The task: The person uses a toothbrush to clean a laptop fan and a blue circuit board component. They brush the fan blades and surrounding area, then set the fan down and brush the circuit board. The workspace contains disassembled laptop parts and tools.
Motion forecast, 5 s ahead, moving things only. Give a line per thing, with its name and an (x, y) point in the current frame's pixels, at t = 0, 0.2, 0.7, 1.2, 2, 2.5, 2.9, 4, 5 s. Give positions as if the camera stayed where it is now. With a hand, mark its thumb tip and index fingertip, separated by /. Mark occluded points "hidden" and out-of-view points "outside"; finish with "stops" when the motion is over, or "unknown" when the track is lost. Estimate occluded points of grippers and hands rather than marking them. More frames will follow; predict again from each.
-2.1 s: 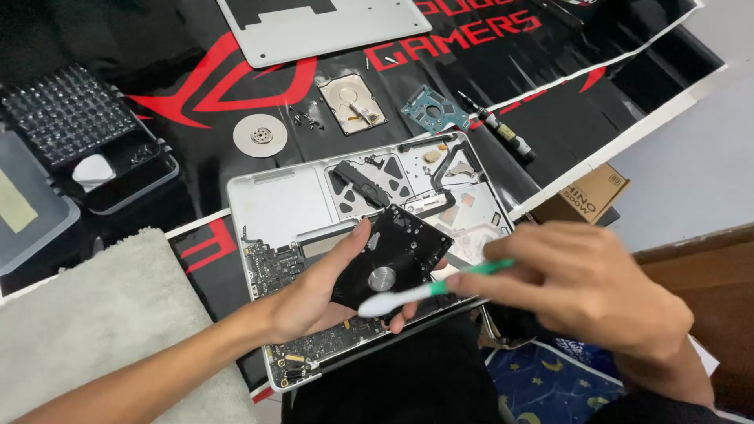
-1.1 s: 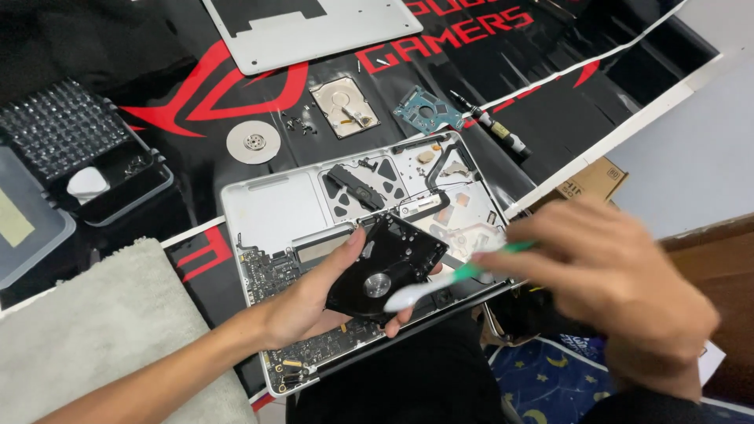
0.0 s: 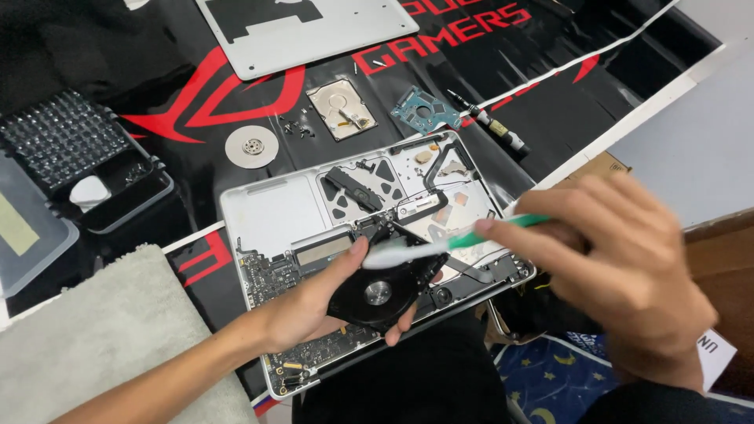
green and white toothbrush: (459, 241) (511, 239) (418, 290) (429, 299) (485, 319) (461, 369) (501, 379) (389, 374) (411, 254)
black fan housing with silver hub: (385, 278) (380, 271) (387, 274) (388, 277) (393, 293) (407, 295) (426, 286) (354, 271) (344, 274)
left hand: (368, 237)/(438, 283) (356, 230)/(438, 278) (369, 242)/(422, 296) (368, 243)/(420, 309) (372, 257)/(415, 331) (411, 331)/(429, 257) (406, 314)/(400, 226) (313, 233)/(389, 220) (305, 212)/(375, 298)
right hand: (524, 221)/(482, 217) (599, 208)/(530, 218) (463, 275)/(432, 264) (476, 279)/(440, 273) (574, 285)/(500, 283) (446, 317)/(422, 280) (476, 308)/(461, 296) (389, 341)/(383, 323) (419, 262)/(409, 232)

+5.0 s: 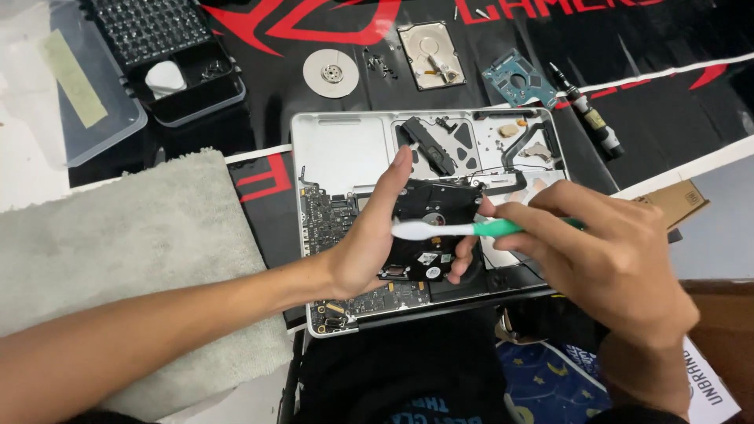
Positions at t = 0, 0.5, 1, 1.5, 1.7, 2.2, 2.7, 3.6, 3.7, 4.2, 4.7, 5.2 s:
green and white toothbrush: (491, 228) (521, 243) (481, 258) (514, 253) (502, 278) (478, 281) (516, 254) (500, 273) (509, 275) (510, 275) (525, 245) (497, 255)
left hand: (407, 151)/(457, 264) (410, 148)/(500, 217) (412, 145)/(500, 216) (409, 148)/(489, 210) (417, 146)/(496, 214) (417, 146)/(495, 216) (425, 147)/(499, 215) (424, 149)/(502, 214) (428, 149)/(503, 214) (426, 149)/(503, 218) (425, 149)/(494, 231) (429, 151)/(502, 221)
right hand: (497, 238)/(496, 203) (554, 227)/(530, 218) (497, 253)/(490, 220) (538, 276)/(556, 254) (543, 285)/(543, 274) (524, 291)/(527, 268) (561, 283)/(568, 262) (546, 289)/(546, 271) (568, 285)/(557, 273) (563, 288)/(561, 273) (574, 276)/(565, 249) (555, 284)/(552, 260)

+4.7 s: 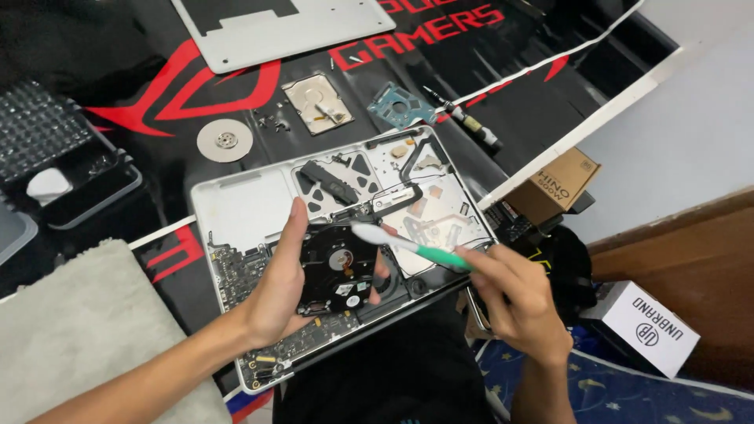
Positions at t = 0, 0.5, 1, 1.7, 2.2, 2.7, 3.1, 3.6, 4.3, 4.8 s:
green and white toothbrush: (429, 253) (405, 270) (385, 284) (410, 267) (390, 291) (382, 307) (403, 287) (392, 307) (424, 261) (400, 279)
right hand: (478, 269)/(459, 248) (460, 281)/(450, 260) (443, 295)/(429, 274) (468, 281)/(455, 263) (450, 289)/(432, 277) (444, 302)/(423, 288) (463, 288)/(444, 275) (453, 299)/(434, 284) (479, 272)/(466, 254) (455, 282)/(440, 268)

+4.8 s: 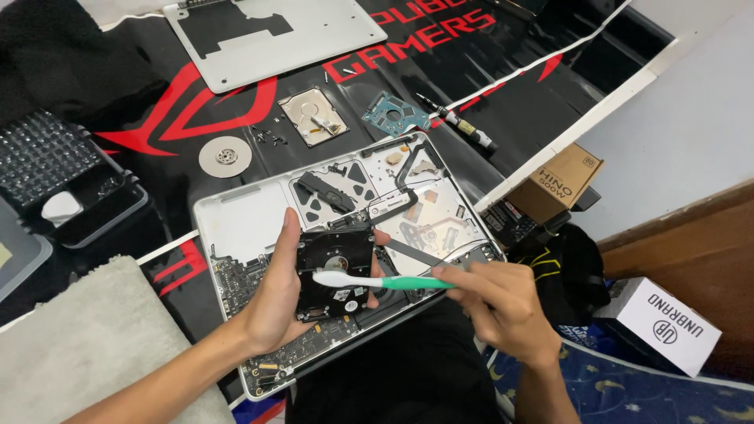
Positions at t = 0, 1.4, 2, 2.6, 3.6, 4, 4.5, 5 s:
green and white toothbrush: (396, 283) (418, 263) (426, 283) (421, 284) (409, 301) (402, 309) (403, 301) (410, 292)
right hand: (450, 284)/(435, 271) (467, 277)/(458, 255) (478, 288)/(460, 270) (475, 285)/(459, 269) (472, 283)/(450, 279) (458, 294)/(440, 287) (470, 281)/(447, 280) (471, 281)/(450, 272)

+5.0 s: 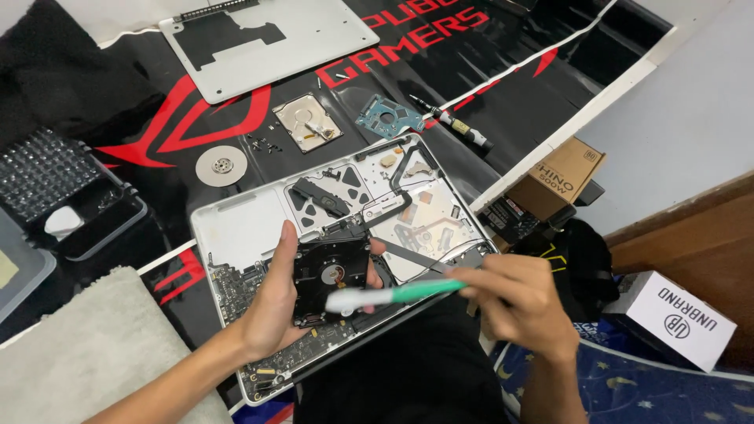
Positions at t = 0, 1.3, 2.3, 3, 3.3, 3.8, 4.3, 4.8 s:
green and white toothbrush: (405, 293) (388, 311) (394, 280) (402, 288) (395, 297) (389, 302) (399, 284) (399, 284)
left hand: (289, 221)/(385, 252) (292, 220)/(384, 255) (352, 259)/(381, 272) (335, 251)/(380, 256) (286, 222)/(383, 256) (298, 225)/(386, 259) stops
right hand: (466, 281)/(444, 272) (442, 301)/(426, 285) (434, 295)/(429, 270) (441, 290)/(428, 274) (436, 298)/(421, 281) (430, 298)/(415, 283) (437, 287)/(424, 267) (435, 287)/(422, 268)

